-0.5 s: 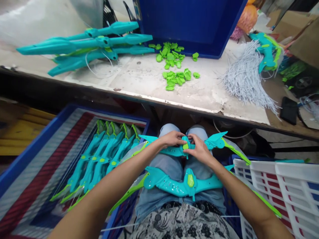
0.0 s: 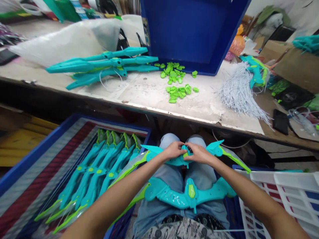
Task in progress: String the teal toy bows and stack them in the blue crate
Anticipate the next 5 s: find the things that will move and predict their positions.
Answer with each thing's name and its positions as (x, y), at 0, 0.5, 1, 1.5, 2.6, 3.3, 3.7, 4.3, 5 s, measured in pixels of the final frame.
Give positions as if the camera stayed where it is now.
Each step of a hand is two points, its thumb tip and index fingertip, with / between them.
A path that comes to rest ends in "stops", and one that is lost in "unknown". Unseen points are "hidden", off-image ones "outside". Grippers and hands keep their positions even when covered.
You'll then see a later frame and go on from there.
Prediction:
teal toy bow with green tips: (183, 156) (186, 155) (192, 154) (192, 154) (191, 155) (192, 156) (191, 156) (192, 156) (183, 149)
small green plastic cap: hidden (176, 99) (201, 112) (195, 144) (193, 156) (193, 158) (191, 158) (187, 153) (183, 147)
left hand: (186, 151)/(186, 146) (181, 160)/(187, 151) (194, 154)/(189, 153) (196, 149)/(192, 152) (196, 155)/(192, 154) (196, 156)/(191, 154) (195, 157)/(192, 154) (192, 159)/(193, 152) (176, 152)/(188, 149)
right hand: (184, 156)/(183, 145) (175, 102)/(174, 102) (201, 108)/(201, 106) (195, 145)/(193, 139) (191, 160)/(192, 147) (192, 161)/(192, 153) (191, 162)/(191, 145) (191, 160)/(191, 144) (242, 116)/(240, 115)

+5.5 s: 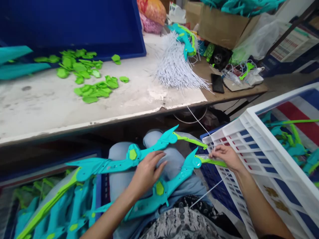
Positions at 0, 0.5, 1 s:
white bow string: (202, 125) (205, 120) (205, 116)
left hand: (165, 161)/(167, 153) (197, 138)/(197, 142) (199, 139)/(198, 139)
right hand: (211, 153)/(212, 153) (208, 144)/(207, 145) (206, 141)/(204, 142)

